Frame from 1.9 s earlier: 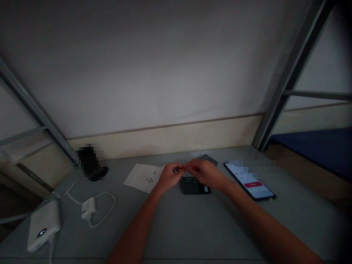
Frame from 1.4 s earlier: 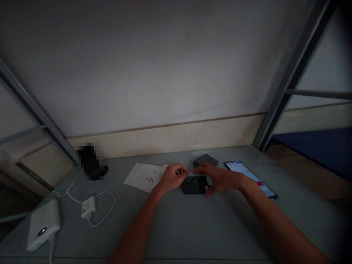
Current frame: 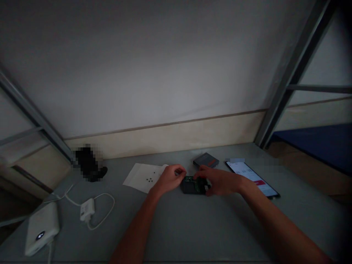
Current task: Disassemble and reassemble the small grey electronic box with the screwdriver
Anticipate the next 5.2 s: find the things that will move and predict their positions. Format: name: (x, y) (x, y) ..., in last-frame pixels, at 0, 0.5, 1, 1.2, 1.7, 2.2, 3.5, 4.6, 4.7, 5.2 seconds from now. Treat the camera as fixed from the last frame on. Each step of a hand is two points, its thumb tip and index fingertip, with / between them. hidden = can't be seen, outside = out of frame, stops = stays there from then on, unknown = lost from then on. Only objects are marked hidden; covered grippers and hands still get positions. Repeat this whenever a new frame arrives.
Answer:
small red screwdriver: (207, 164) (208, 164) (196, 159) (196, 159) (196, 159) (195, 158) (202, 152) (195, 154) (195, 154) (195, 158)
tiny black screw: hidden hidden hidden hidden (189, 171) (188, 172) hidden (183, 162) (183, 162) (188, 169)
left hand: (185, 173)/(187, 174) (185, 174)/(188, 175) (188, 174)/(190, 174) (189, 174)/(191, 174) (189, 174)/(191, 174) (189, 174)/(190, 175) (192, 175)/(192, 176) (183, 162)/(184, 167) (184, 163)/(185, 167) (188, 171)/(190, 170)
right hand: (211, 196)/(196, 184) (208, 193)/(195, 177) (194, 156)/(197, 156) (192, 158)/(195, 158) (192, 158)/(195, 159) (193, 157)/(195, 157) (200, 152)/(200, 152) (194, 155)/(200, 156) (194, 155)/(200, 156) (191, 160)/(191, 158)

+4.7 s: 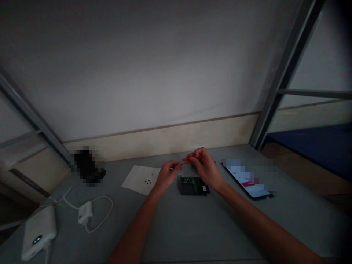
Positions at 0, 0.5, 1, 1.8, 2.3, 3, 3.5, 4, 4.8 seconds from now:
small red screwdriver: (192, 156) (192, 159) (188, 165) stops
tiny black screw: (180, 164) (186, 170) hidden hidden hidden hidden hidden hidden hidden
left hand: (181, 164)/(182, 168) (186, 173)/(187, 172) (185, 178)/(189, 180) (184, 178)/(187, 182) (182, 183)/(187, 181) (186, 174)/(189, 174) (186, 172)/(190, 174) (187, 172)/(190, 174) (150, 173)/(153, 173)
right hand: (191, 157)/(196, 158) (188, 162)/(188, 160) (188, 167)/(181, 161) (189, 169)/(184, 168) (187, 169)/(180, 167) (184, 169)/(178, 167) (186, 166)/(180, 167) stops

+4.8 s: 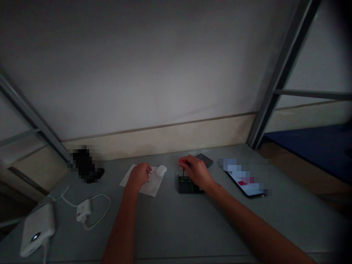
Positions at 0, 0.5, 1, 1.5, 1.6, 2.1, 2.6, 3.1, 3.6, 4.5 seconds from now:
small red screwdriver: (183, 164) (183, 164) (199, 159) (197, 163) (197, 163) (196, 165) (195, 166) (195, 169) (195, 170) (195, 172)
left hand: (148, 172)/(151, 172) (148, 170)/(151, 170) (187, 174)/(188, 176) (193, 178)/(191, 177) (193, 178)/(191, 177) (194, 177)/(193, 177) (195, 179)/(195, 178) (198, 180)/(197, 181) (192, 180)/(197, 183) (192, 183)/(199, 180)
right hand: (181, 164)/(180, 165) (180, 164)/(179, 165) (200, 157)/(198, 155) (197, 162)/(194, 160) (197, 162)/(194, 160) (197, 163)/(192, 162) (197, 166)/(191, 165) (195, 167)/(191, 166) (195, 170)/(190, 171) (197, 171)/(192, 175)

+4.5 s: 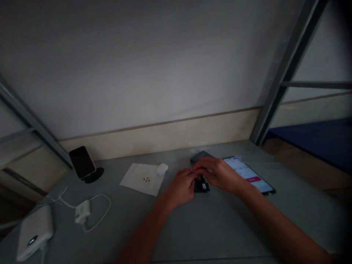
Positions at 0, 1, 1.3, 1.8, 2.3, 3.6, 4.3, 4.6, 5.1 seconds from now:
small red screwdriver: (198, 171) (199, 167) (201, 166) (201, 165) (200, 161) (182, 164) (174, 168) stops
grey box base with circuit board: (200, 186) (200, 186) (200, 186) (200, 186) (200, 186) (200, 186) (193, 183) (191, 183) (188, 180)
grey box cover: (201, 156) (201, 156) (201, 156) (201, 156) (201, 156) (202, 162) (206, 158) (201, 173) (199, 179)
left hand: (194, 181)/(201, 178) (201, 176)/(202, 177) (200, 174)/(200, 174) (199, 173)/(200, 174) (197, 171)/(199, 172) (183, 164)/(182, 166) (189, 201)/(192, 169) (188, 193)/(185, 171) (193, 197)/(186, 172)
right hand: (200, 169)/(194, 173) (197, 170)/(193, 171) (198, 168)/(197, 170) (197, 169)/(198, 170) (197, 168)/(194, 169) (209, 172)/(197, 159) (200, 164)/(201, 157) (198, 180)/(196, 170) (201, 188)/(194, 173)

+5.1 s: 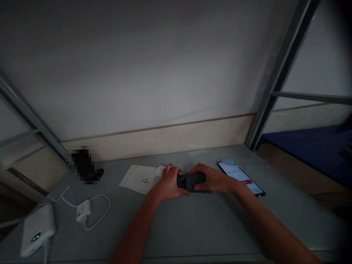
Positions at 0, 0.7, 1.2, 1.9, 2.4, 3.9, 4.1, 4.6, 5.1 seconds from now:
small red screwdriver: (169, 168) (169, 168) (169, 168) (169, 168) (168, 168) (199, 165) (197, 164) (193, 166) (193, 167)
grey box base with circuit board: (185, 183) (186, 184) (191, 178) (189, 183) stops
grey box cover: (195, 181) (190, 179) (191, 184) (189, 189) stops
left hand: (189, 198)/(183, 175) (180, 186)/(181, 166) (163, 174)/(167, 167) (147, 171)/(151, 167) (143, 183)/(145, 182) (181, 169)/(181, 164) (178, 167)/(181, 165) (181, 168)/(182, 171) (181, 167)/(183, 171)
right hand: (197, 190)/(191, 176) (190, 192)/(183, 173) (189, 178)/(184, 173) (182, 160)/(182, 162) (164, 164)/(164, 159) (193, 168)/(197, 159) (193, 169)/(196, 159) (192, 171)/(194, 161) (191, 171)/(193, 163)

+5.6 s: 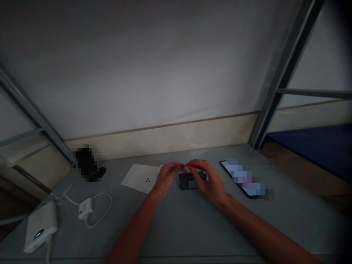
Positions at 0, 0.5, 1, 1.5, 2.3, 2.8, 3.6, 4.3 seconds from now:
small red screwdriver: (191, 166) (191, 163) (189, 165) (187, 166) (178, 164) (178, 166) (179, 164) (180, 164)
left hand: (182, 165)/(185, 168) (182, 167)/(184, 170) (184, 176)/(185, 176) (185, 178)/(186, 177) (182, 183)/(184, 179) (182, 182)/(181, 181) (182, 182)/(184, 179) (182, 181)/(185, 178)
right hand: (191, 171)/(189, 166) (192, 169)/(189, 159) (189, 171)/(187, 153) (188, 172)/(185, 154) (178, 167)/(170, 163) (178, 169)/(172, 168) (180, 163)/(176, 163) (180, 164)/(176, 165)

